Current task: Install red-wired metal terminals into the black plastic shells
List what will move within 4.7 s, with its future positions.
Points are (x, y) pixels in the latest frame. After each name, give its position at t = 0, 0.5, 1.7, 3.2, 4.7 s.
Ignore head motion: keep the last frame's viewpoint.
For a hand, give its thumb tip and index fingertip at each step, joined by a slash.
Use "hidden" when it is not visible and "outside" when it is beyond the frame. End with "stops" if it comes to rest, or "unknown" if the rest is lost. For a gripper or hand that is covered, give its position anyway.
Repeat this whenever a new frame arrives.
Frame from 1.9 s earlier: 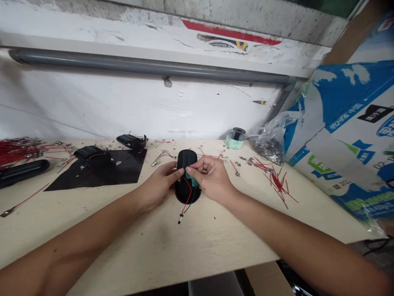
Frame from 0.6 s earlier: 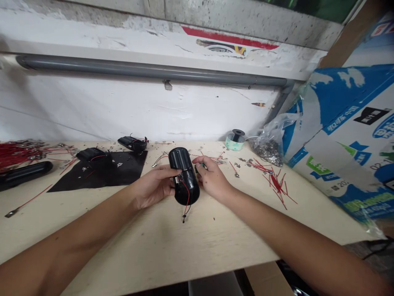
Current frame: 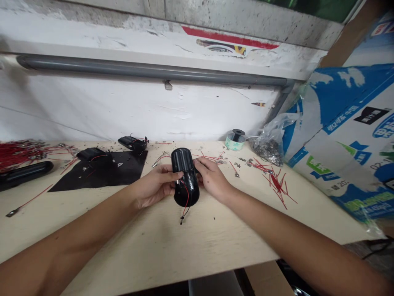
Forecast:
black plastic shell with red wire: (185, 177) (185, 176) (175, 160) (177, 169) (183, 178)
small green plastic tool: hidden hidden (199, 174) (220, 162) (210, 167)
left hand: (186, 175)/(188, 172) (188, 175)/(188, 173) (176, 157)/(178, 160) (175, 159)/(172, 155) (183, 167)/(186, 169)

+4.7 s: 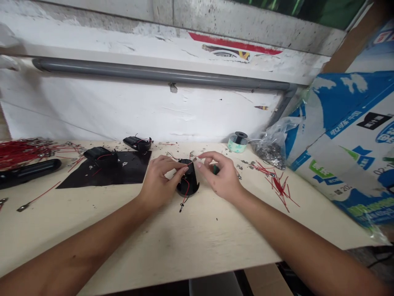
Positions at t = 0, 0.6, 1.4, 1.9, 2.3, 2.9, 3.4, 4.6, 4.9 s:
small green plastic tool: (214, 169) (210, 170) (196, 166) (196, 167) (197, 166) (200, 160) (207, 162) (206, 170) (204, 169)
left hand: (187, 168)/(189, 169) (189, 170)/(191, 168) (186, 175)/(187, 180) (187, 175)/(188, 181) (188, 175)/(190, 181) (189, 169)/(188, 166) (188, 166)/(184, 170) (187, 174)/(190, 178) (187, 174)/(189, 179)
right hand: (197, 164)/(197, 159) (192, 166)/(192, 171) (190, 168)/(194, 173) (190, 168)/(196, 177) (191, 167)/(195, 175) (195, 161)/(199, 171) (200, 162)/(199, 158) (195, 171)/(200, 178) (192, 171)/(199, 178)

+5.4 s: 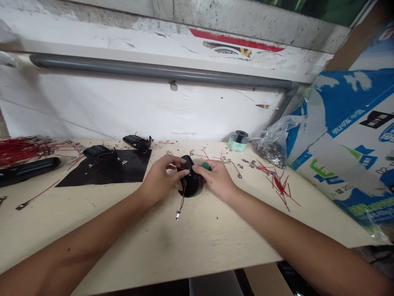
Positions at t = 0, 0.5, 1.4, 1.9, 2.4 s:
small green plastic tool: (206, 166) (205, 164) (197, 177) stops
right hand: (193, 166)/(198, 174) (194, 161)/(194, 165) (190, 168)/(193, 168) (190, 168)/(193, 167) (188, 170)/(193, 171)

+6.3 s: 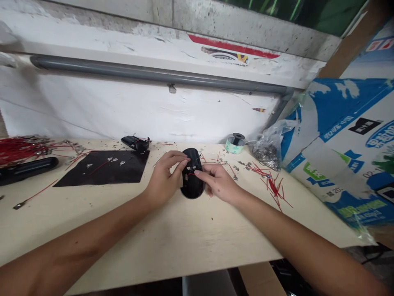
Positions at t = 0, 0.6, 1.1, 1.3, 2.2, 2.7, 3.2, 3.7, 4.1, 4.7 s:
black plastic shell with red wire: (192, 173) (183, 191) (180, 205) (179, 207) (176, 210) (179, 204) (182, 193) (188, 194) (189, 198) (191, 184)
left hand: (187, 161)/(191, 159) (188, 172)/(185, 174) (193, 181)/(190, 187) (192, 183)/(190, 187) (192, 187)/(189, 190) (192, 182)/(188, 185) (188, 173)/(185, 170) (183, 175)/(193, 166) (182, 180)/(197, 174) (174, 173)/(185, 172)
right hand: (194, 171)/(200, 180) (199, 171)/(195, 169) (192, 175)/(193, 175) (190, 177)/(192, 181) (189, 183)/(195, 190) (199, 171)/(198, 173) (188, 186)/(194, 188) (192, 183)/(195, 183) (191, 185)/(191, 182) (196, 176)/(201, 175)

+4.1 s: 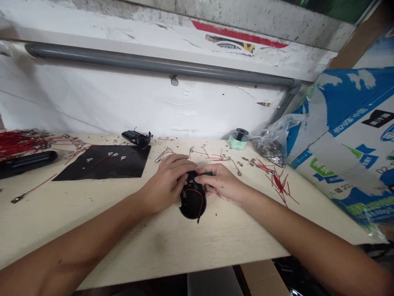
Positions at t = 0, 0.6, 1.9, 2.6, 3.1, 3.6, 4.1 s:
black plastic shell with red wire: (192, 193) (195, 179) (193, 173) (193, 175) (192, 177) stops
small green plastic tool: (207, 174) hidden (214, 167) (214, 168) (212, 170) stops
left hand: (185, 175)/(200, 169) (176, 167)/(188, 167) (186, 167)/(191, 167) (186, 168)/(192, 171) (186, 168)/(191, 171) stops
right hand: (194, 179)/(194, 177) (199, 171)/(205, 170) (199, 167)/(205, 169) (199, 168)/(204, 169) (197, 170)/(201, 171) stops

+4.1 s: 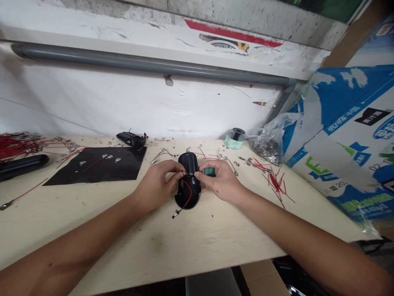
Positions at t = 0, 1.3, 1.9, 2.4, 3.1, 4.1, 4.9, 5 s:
small green plastic tool: (208, 172) (209, 172) (202, 166) (194, 177) (196, 179) (210, 166) hidden hidden
left hand: (182, 172)/(185, 174) (184, 169)/(187, 166) (186, 167)/(188, 161) (189, 170)/(192, 164) (191, 173)/(195, 169) (184, 168)/(189, 162) (188, 171)/(189, 172) (188, 173)/(189, 176)
right hand: (192, 173)/(199, 173) (204, 166)/(201, 166) (199, 163)/(200, 156) (191, 171)/(192, 168) (192, 171)/(195, 171) (206, 154)/(207, 157) (195, 167)/(204, 177) (195, 167)/(207, 179)

